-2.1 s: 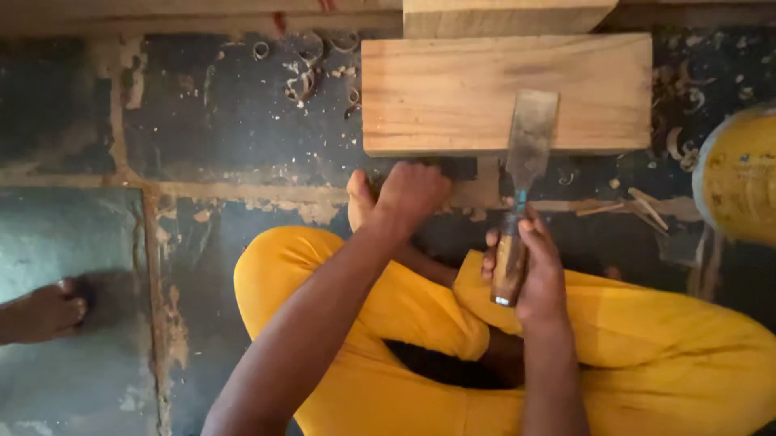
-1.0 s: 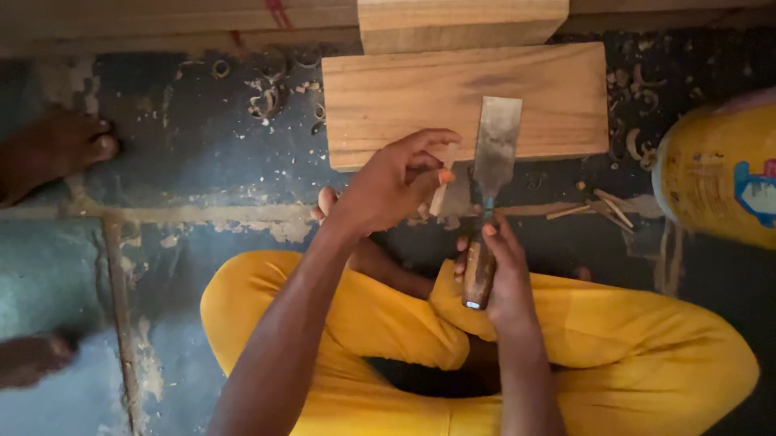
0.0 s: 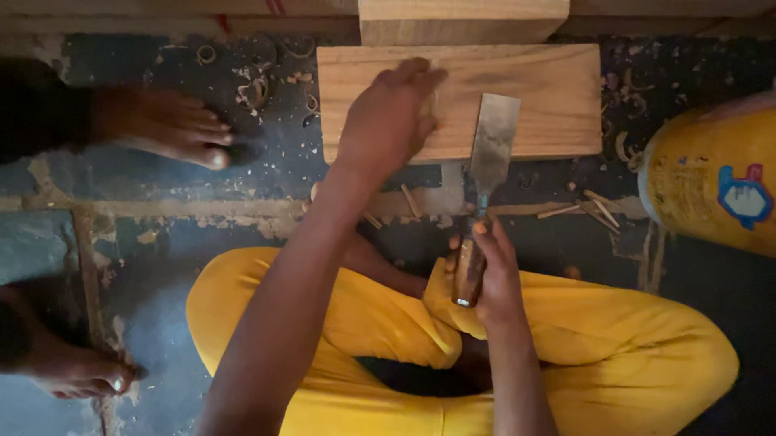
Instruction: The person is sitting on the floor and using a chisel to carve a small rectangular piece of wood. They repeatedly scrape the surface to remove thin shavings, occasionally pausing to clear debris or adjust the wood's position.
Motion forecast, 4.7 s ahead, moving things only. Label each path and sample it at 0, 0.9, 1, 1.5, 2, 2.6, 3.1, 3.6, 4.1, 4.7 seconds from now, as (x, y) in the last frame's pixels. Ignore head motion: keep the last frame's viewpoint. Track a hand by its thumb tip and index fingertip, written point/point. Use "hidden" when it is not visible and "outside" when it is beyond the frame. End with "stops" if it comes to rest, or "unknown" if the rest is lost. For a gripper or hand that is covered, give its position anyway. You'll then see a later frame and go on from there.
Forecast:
wide chisel with wooden handle: (484, 197) (480, 198) (480, 198) (482, 203) (495, 206) (482, 206) (460, 211) (454, 207) stops
small pale wooden stick: (428, 99) (435, 81) (437, 80) (449, 80) (444, 77) (446, 78) (443, 72) stops
left hand: (436, 124)/(439, 77) (440, 126)/(444, 85) (442, 127)/(445, 86) (448, 121)/(447, 90) (435, 117)/(445, 87) (418, 113)/(444, 85) (425, 113)/(443, 80) (419, 115)/(441, 80) (422, 113)/(440, 78) (423, 110)/(441, 80)
right hand: (479, 226)/(471, 215) (474, 225)/(466, 208) (475, 225)/(466, 209) (466, 237)/(474, 214) (478, 262)/(514, 227) (461, 273)/(490, 225) (447, 268)/(466, 233) (444, 266)/(461, 229) stops

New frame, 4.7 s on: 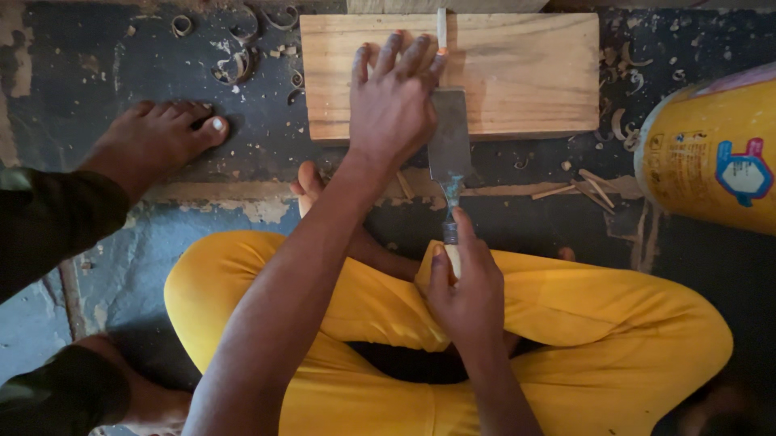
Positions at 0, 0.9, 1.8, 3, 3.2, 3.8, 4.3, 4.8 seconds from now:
wide chisel with wooden handle: (452, 188) (447, 180) (513, 140) (476, 178) (471, 180) (461, 175) stops
left hand: (421, 84)/(440, 53) (510, 181)/(556, 175) (395, 59)/(415, 35) (435, 83)/(437, 62) (421, 79)/(438, 66) (419, 80)/(442, 59) (419, 79)/(440, 58) (417, 87)/(441, 58)
right hand: (441, 251)/(459, 209) (432, 240)/(442, 213) (484, 198)/(513, 160) (463, 234)/(483, 202) (461, 236)/(479, 203) (452, 236)/(469, 200) (453, 233)/(468, 199) (456, 225)/(470, 194)

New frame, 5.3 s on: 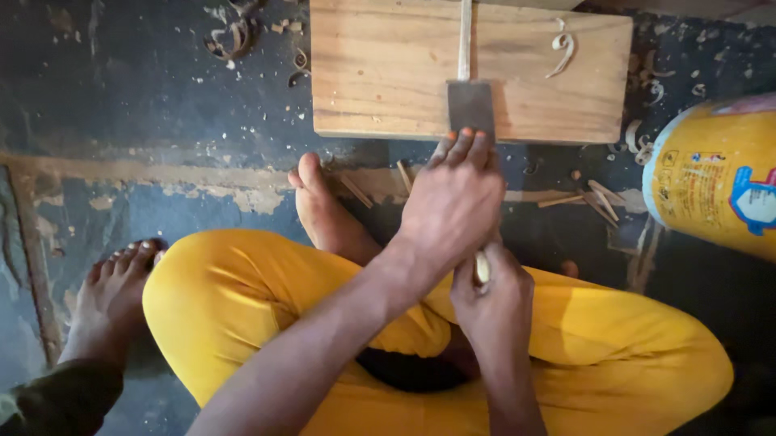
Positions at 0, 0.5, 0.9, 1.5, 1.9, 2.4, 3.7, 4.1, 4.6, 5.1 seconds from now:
wide chisel with wooden handle: (477, 182) (479, 97) (520, 188) (479, 193) (478, 190) (479, 189) (462, 135) (456, 92) (497, 171) (497, 163)
small pale wooden stick: (464, 40) (470, 34) (474, 30) (472, 35) (472, 35) (469, 37) hidden hidden (449, 30) (457, 22)
left hand: (480, 177)/(486, 141) (474, 104)/(486, 64) (439, 84)/(473, 45) (445, 86)/(470, 53) (440, 89)/(468, 53) (439, 90)/(468, 53) (533, 144)/(562, 139) (528, 107)/(548, 100) (432, 85)/(464, 51) (438, 78)/(452, 70)
right hand: (464, 247)/(474, 238) (463, 175)/(473, 157) (502, 243)/(526, 208) (470, 252)/(487, 218) (468, 250)/(484, 216) (467, 250)/(484, 217) (448, 202)/(454, 201) (444, 172)/(445, 170) (479, 228)/(499, 197) (480, 224)/(499, 193)

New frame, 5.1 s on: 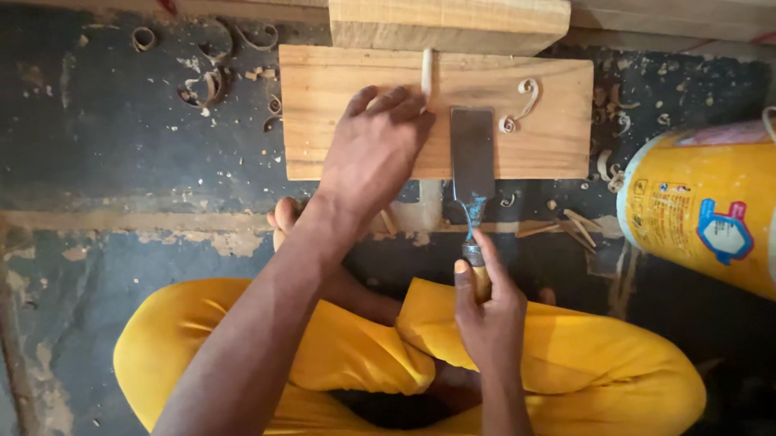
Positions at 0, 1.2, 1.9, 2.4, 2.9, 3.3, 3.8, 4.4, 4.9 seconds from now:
wide chisel with wooden handle: (474, 206) (452, 226) (441, 223) (438, 226) (432, 154) (470, 160) (470, 219) (467, 228) (451, 227)
left hand: (413, 132)/(426, 123) (408, 126)/(429, 107) (399, 132)/(426, 106) (428, 186)/(425, 164) (459, 173)/(442, 122) (426, 163)/(422, 150) (413, 127)/(423, 111) (421, 128)/(423, 118) (405, 126)/(439, 103)
right hand: (461, 265)/(478, 233) (442, 285)/(459, 253) (433, 285)/(447, 252) (428, 288)/(445, 248) (412, 228)/(431, 233) (446, 223)/(466, 187) (456, 280)/(479, 241) (452, 285)/(477, 247) (440, 285)/(460, 251)

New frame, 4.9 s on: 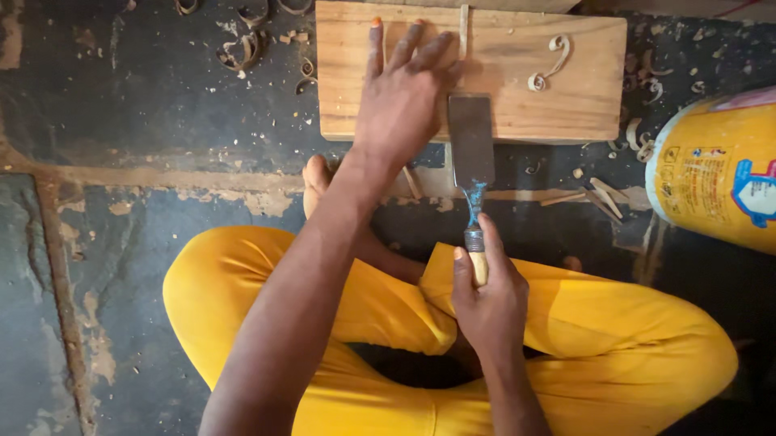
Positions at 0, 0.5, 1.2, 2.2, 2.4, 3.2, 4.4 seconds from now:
wide chisel with wooden handle: (473, 190) (467, 188) (467, 186) (454, 140) (460, 123) (486, 189) (485, 187)
left hand: (430, 88)/(465, 65) (433, 90)/(460, 63) (429, 91)/(460, 62) (510, 131)/(545, 128) (493, 117)/(531, 105) (437, 94)/(459, 69) (436, 91)/(461, 51)
right hand: (460, 248)/(481, 215) (455, 247)/(476, 213) (454, 246)/(475, 214) (444, 197)/(455, 165) (451, 187)/(457, 163) (470, 247)/(489, 217) (466, 246)/(487, 213)

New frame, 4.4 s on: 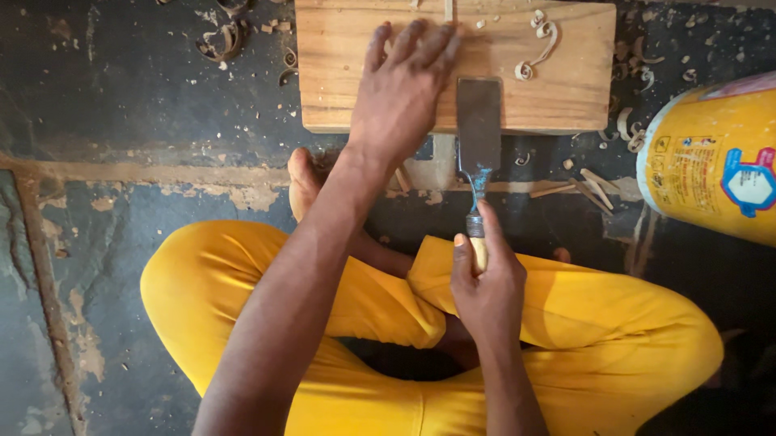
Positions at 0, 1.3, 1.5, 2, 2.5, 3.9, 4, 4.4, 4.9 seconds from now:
wide chisel with wooden handle: (479, 177) (462, 175) (465, 173) (456, 163) (446, 110) (461, 170) stops
small pale wooden stick: (449, 21) (451, 30) (451, 28) (444, 36) hidden (447, 20) stops
left hand: (429, 79)/(455, 38) (419, 81)/(449, 34) (424, 85)/(450, 37) (516, 167)/(565, 156) (517, 102)/(550, 94) (422, 82)/(451, 36) (423, 81)/(451, 38) (426, 81)/(450, 39) (423, 78)/(450, 33)
right hand: (460, 237)/(481, 204) (453, 236)/(466, 206) (461, 232)/(473, 204) (446, 229)/(457, 210) (434, 165)/(443, 147) (454, 232)/(470, 198) stops

